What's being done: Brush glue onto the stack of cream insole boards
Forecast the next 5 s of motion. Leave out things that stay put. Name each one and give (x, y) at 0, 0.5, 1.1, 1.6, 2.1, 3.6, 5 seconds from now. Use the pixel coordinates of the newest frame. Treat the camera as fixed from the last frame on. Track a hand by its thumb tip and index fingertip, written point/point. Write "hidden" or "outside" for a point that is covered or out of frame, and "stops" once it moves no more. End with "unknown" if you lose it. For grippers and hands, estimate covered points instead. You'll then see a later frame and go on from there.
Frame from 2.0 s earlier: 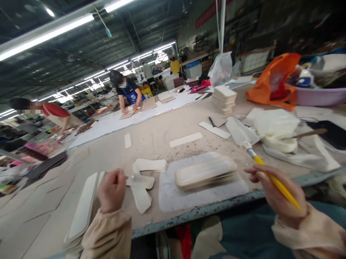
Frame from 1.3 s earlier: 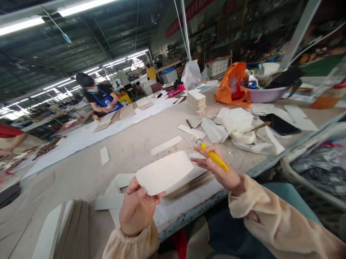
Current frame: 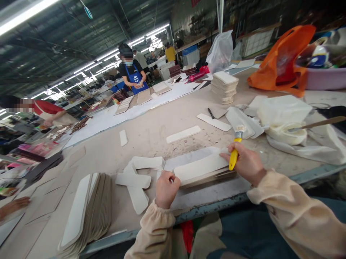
yellow-handled glue brush: (235, 151) (235, 149) (237, 152) (239, 155) (239, 155) (241, 157) (263, 135)
white rounded strip: (200, 167) (200, 167) (202, 167) (200, 168) (200, 168) (200, 167) (209, 156)
cream insole board: (202, 172) (202, 172) (202, 172) (202, 172) (202, 172) (201, 169) (209, 158)
left hand: (175, 180)/(174, 183) (181, 187)/(178, 175) (180, 185)/(179, 177) (181, 183)/(178, 178) (183, 183)/(180, 180) (183, 183)/(180, 180) (179, 166)/(177, 157)
right hand: (221, 152)/(231, 153) (220, 154)/(230, 153) (223, 155)/(230, 155) (231, 158)/(232, 156) (232, 159)/(232, 156) (229, 158)/(234, 156) (241, 139)/(255, 132)

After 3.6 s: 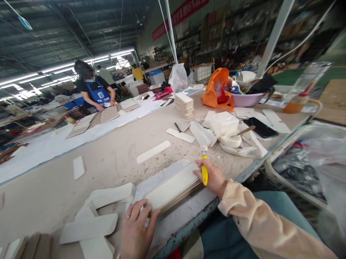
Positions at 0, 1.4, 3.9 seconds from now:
yellow-handled glue brush: (204, 168) (212, 148) (173, 132)
white rounded strip: (172, 186) (174, 177) (154, 150)
cream insole board: (173, 189) (176, 177) (154, 152)
left hand: (155, 212)/(153, 209) (148, 194)/(146, 182) (138, 158)/(136, 157)
right hand: (195, 171)/(199, 168) (198, 153)/(207, 145) (169, 138)/(171, 135)

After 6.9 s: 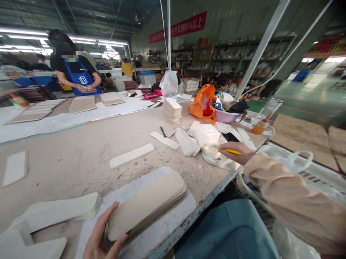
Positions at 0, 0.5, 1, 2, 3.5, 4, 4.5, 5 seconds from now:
yellow-handled glue brush: (227, 150) (236, 156) (232, 163) (220, 180) (218, 188) (182, 196) (138, 205) (147, 199)
cream insole board: (146, 202) (146, 202) (146, 202) (142, 191) (153, 200) stops
left hand: (125, 229)/(116, 205) (126, 234)/(116, 207) (128, 237)/(108, 204) (110, 216)/(115, 208) (141, 232)/(130, 192) (125, 244)/(103, 207) (125, 240)/(103, 205) (125, 237)/(103, 204)
right hand: (221, 151)/(219, 151) (224, 162)/(223, 158) unknown

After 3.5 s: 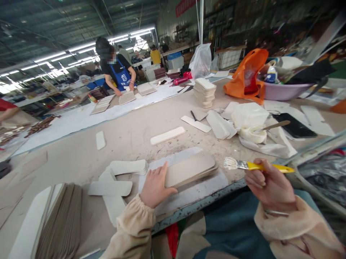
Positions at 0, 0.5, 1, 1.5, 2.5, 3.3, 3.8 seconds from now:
yellow-handled glue brush: (257, 167) (215, 167) (176, 169) (182, 166) (215, 157) (178, 176) (208, 168)
left hand: (177, 190)/(168, 162) (167, 194)/(150, 168) (167, 191)/(150, 167) stops
right hand: (263, 162)/(256, 163) (218, 161)/(210, 165) (170, 164)/(171, 170) (179, 161)/(180, 167) (209, 153)/(206, 156) (175, 171)/(175, 177) (204, 162)/(202, 168)

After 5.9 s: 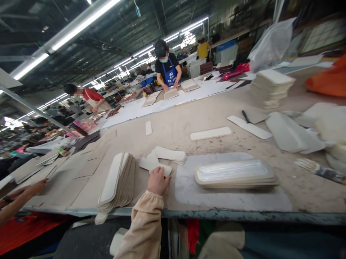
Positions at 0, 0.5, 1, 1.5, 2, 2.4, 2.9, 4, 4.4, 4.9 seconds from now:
yellow-handled glue brush: hidden (342, 180) (306, 167) (278, 154) (269, 155) (269, 157) (245, 178) (274, 163) (300, 167) (317, 168)
white rounded strip: (155, 166) (166, 155) (240, 169) (232, 168) (229, 169) (228, 170) (227, 172) (230, 163) (238, 155) (247, 161)
cream insole board: (234, 172) (234, 172) (234, 172) (234, 172) (234, 172) (234, 172) (234, 172) (228, 165) (237, 158) (245, 163)
left hand: (169, 176)/(166, 171) (158, 155)/(157, 154) (198, 158)/(193, 158) (199, 172)/(196, 177) (199, 175)/(195, 180) (200, 174)/(194, 168) (202, 173)/(194, 168) (203, 154)/(197, 153) (200, 141)/(198, 138) (222, 158)/(214, 149)

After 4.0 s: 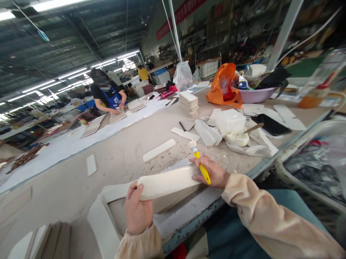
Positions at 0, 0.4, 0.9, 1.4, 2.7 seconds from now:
yellow-handled glue brush: (201, 163) (210, 163) (216, 161) stops
white rounded strip: (169, 182) (169, 174) (177, 175) (180, 175) (180, 178)
cream insole board: (169, 184) (170, 177) (177, 179) (180, 181) (178, 185)
left hand: (143, 184)/(140, 185) (137, 172)/(135, 169) (163, 179)/(155, 173) (167, 180)/(158, 176) (167, 183)/(157, 179)
right hand: (195, 178)/(197, 168) (199, 175)/(206, 166) (204, 170)/(212, 163) stops

